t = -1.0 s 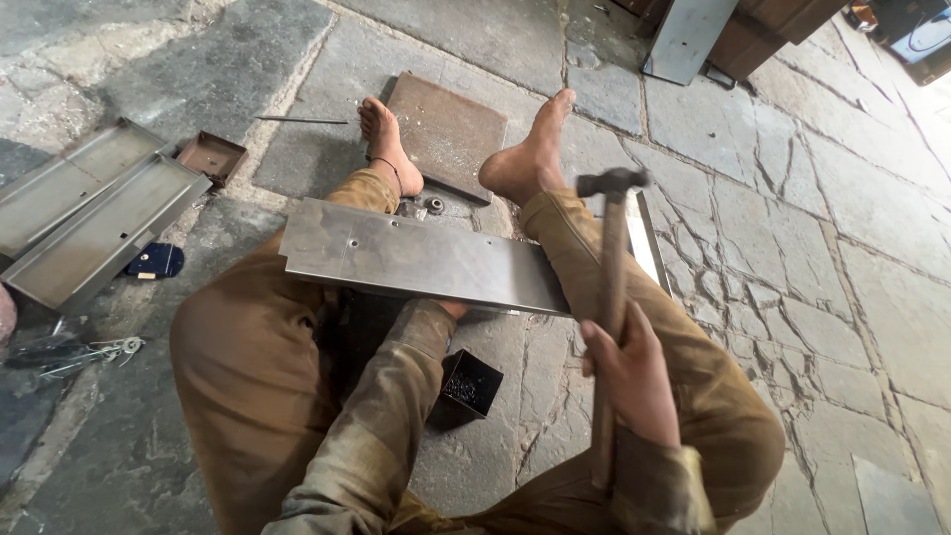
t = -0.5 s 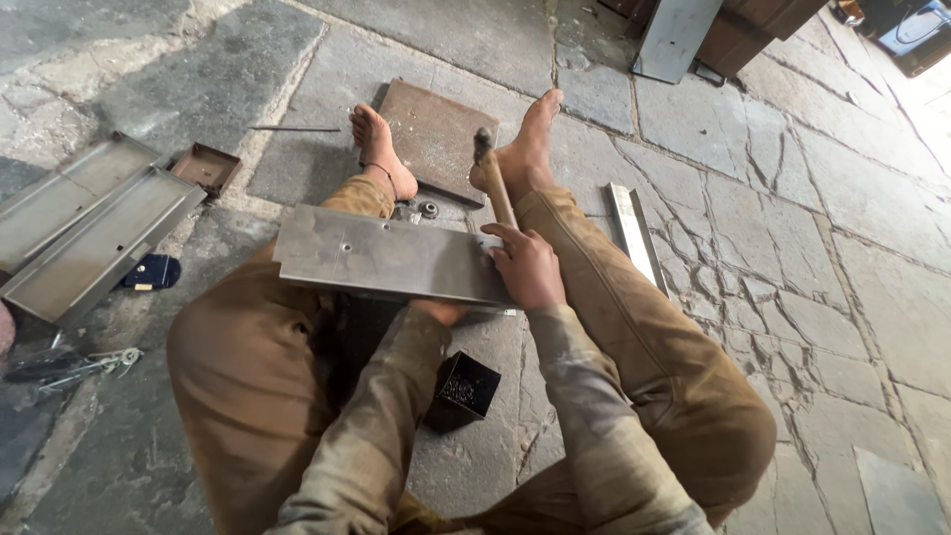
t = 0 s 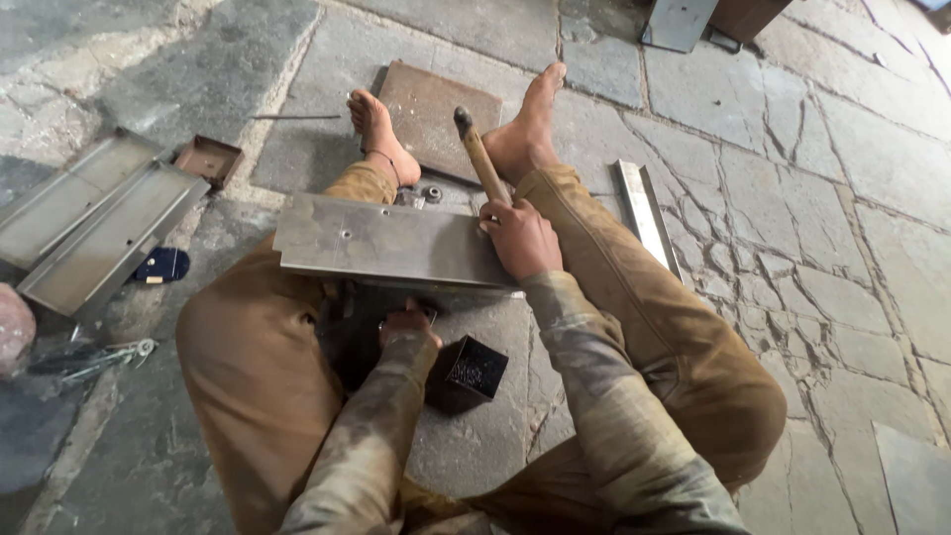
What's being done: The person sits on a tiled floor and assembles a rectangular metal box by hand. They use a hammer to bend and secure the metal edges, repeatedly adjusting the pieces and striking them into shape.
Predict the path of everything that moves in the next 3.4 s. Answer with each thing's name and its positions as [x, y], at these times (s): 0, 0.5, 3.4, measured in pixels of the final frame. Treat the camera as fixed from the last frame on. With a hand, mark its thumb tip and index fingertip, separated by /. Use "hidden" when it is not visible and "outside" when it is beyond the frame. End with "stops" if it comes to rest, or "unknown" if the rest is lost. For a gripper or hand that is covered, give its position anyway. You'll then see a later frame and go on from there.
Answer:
rectangular sheet metal box: [398, 250] [406, 247] [434, 264]
left hand: [433, 313]/[422, 309] [504, 255]/[498, 241] [503, 271]/[499, 250]
right hand: [483, 226]/[486, 218] [487, 225]/[488, 216] [503, 164]/[543, 113]

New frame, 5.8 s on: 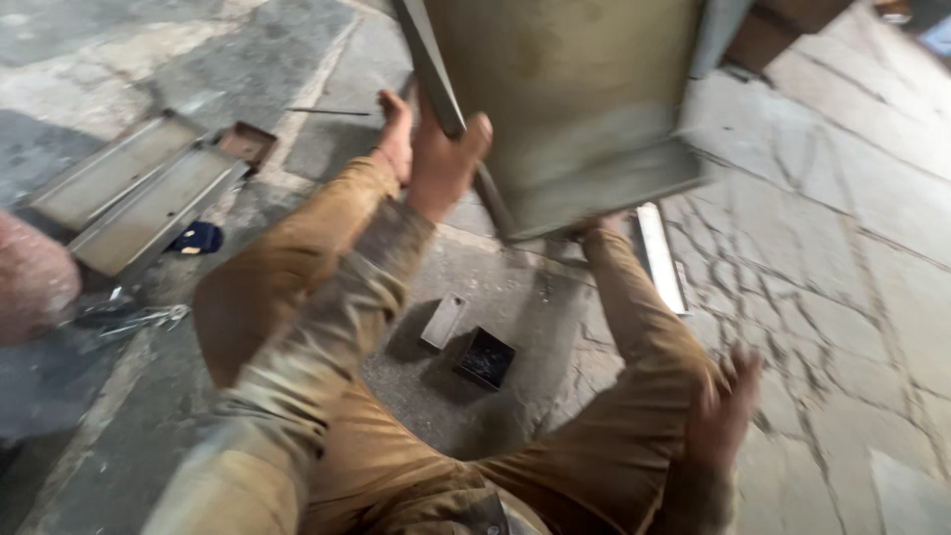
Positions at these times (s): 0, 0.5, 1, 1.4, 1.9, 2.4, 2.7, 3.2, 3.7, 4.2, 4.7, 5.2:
rectangular sheet metal box: [565, 111] [467, 179] [479, 209] [489, 234] stops
long flanged metal panel: [661, 256] [661, 256] [661, 256] [661, 256] [667, 227] [653, 86] [549, 85] [499, 223] [534, 224] [516, 209] stops
thin metal punch: hidden hidden hidden hidden hidden hidden hidden hidden hidden hidden [233, 173] [381, 141]
left hand: [478, 130]/[453, 88] [421, 132]/[406, 113] unknown
right hand: [679, 324]/[700, 312] [442, 169]/[457, 154] [331, 90]/[336, 66] [651, 268]/[669, 257] [683, 287]/[687, 284] [608, 177]/[608, 156] [454, 216]/[492, 174] [552, 286]/[570, 267] [571, 292]/[590, 273] [529, 333]/[527, 319] [491, 368]/[496, 367] [490, 343]/[486, 341]

